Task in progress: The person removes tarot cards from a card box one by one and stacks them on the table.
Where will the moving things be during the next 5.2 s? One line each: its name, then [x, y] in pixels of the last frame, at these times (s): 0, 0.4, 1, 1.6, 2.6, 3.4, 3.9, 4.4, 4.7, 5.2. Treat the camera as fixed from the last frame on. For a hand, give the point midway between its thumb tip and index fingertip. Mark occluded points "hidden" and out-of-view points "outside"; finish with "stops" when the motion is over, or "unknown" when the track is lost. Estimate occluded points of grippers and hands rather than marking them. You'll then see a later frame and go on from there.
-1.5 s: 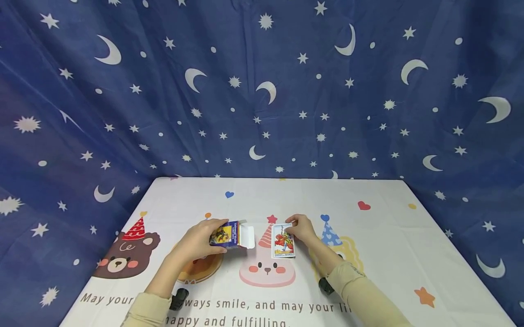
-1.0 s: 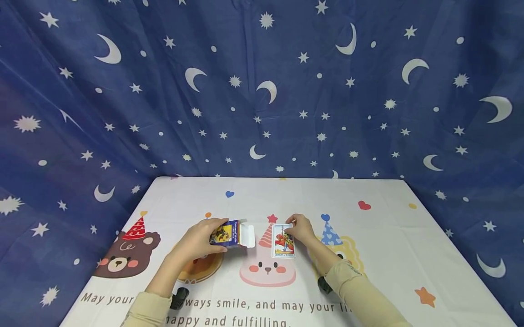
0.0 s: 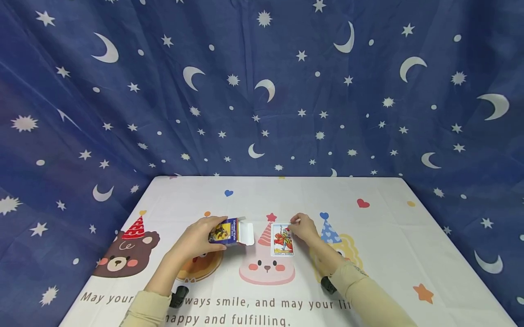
blue tarot card box: [224, 232] [223, 233] [223, 233] [222, 232] [231, 237] stops
right hand: [289, 226] [296, 237] [295, 223] [292, 222] [284, 231] [262, 233] [255, 233] [253, 234] stops

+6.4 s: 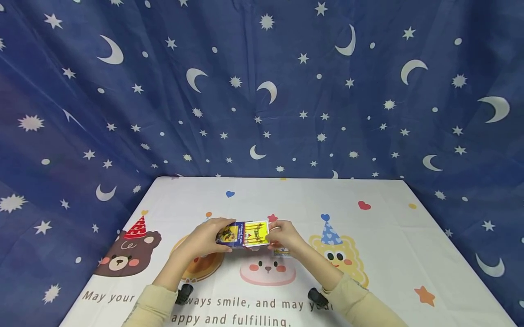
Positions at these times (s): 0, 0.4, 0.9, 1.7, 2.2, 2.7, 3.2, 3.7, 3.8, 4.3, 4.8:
yellow tarot card with staffs: [256, 233] [260, 230] [262, 227] [280, 243] [279, 240] [279, 233] [282, 236] stops
right hand: [266, 235] [271, 227] [275, 224] [277, 224] [278, 225] [285, 221] [288, 222] stops

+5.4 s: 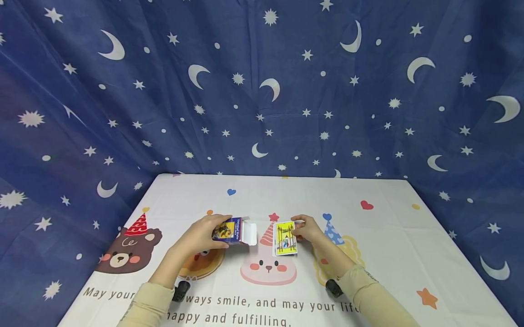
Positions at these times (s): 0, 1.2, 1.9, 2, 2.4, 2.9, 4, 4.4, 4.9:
right hand: [290, 226] [290, 228] [296, 224] [295, 224] [295, 224] [298, 234] [295, 222] stops

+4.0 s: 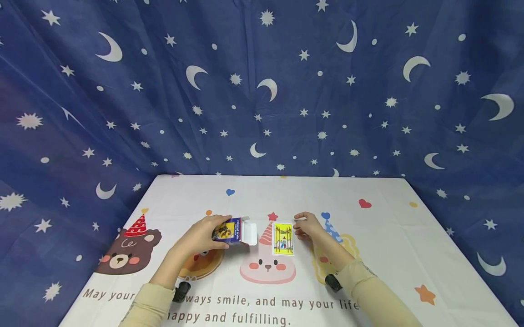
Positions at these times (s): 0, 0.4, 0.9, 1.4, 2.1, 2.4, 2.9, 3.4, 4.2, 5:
blue tarot card box: [227, 231] [227, 230] [228, 230] [231, 230] [233, 230] [235, 230] [241, 229] [245, 230] [239, 230] [235, 232]
left hand: [230, 231] [229, 231] [231, 231] [234, 231] [236, 231] [237, 231] [244, 230] [248, 230] [242, 231] [238, 232]
right hand: [294, 221] [292, 220] [294, 221] [290, 221] [273, 221] [266, 224] [262, 225] [257, 225] [262, 232] [270, 228]

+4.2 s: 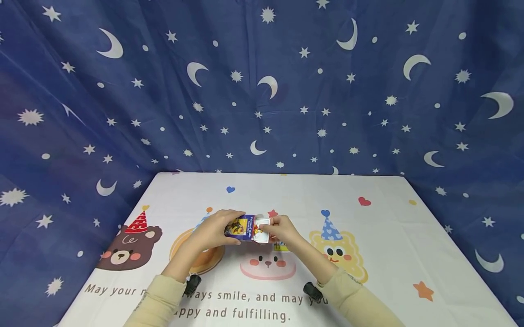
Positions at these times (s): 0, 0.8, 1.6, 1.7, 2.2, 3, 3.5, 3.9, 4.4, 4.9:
blue tarot card box: [239, 227] [235, 229] [226, 229] stops
tarot card with blue-robed figure: [261, 229] [266, 228] [279, 222] [280, 225] [283, 229] [286, 231] [285, 231] [285, 233] stops
left hand: [242, 228] [238, 229] [230, 229] unknown
right hand: [261, 229] [270, 225] [283, 217] [284, 217] [286, 214] [290, 217] [288, 218] [288, 221] stops

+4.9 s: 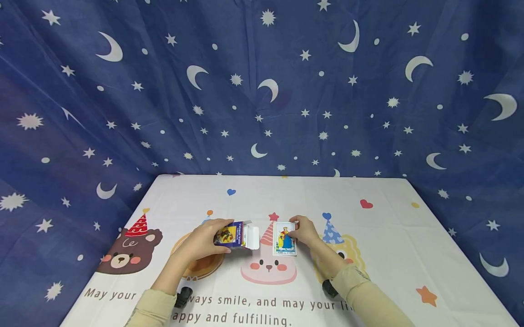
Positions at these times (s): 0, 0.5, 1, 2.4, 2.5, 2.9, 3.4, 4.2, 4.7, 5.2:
right hand: [289, 228] [287, 229] [291, 226] [293, 221] [293, 220] [277, 224] [266, 241] [294, 228] [296, 236] [296, 232]

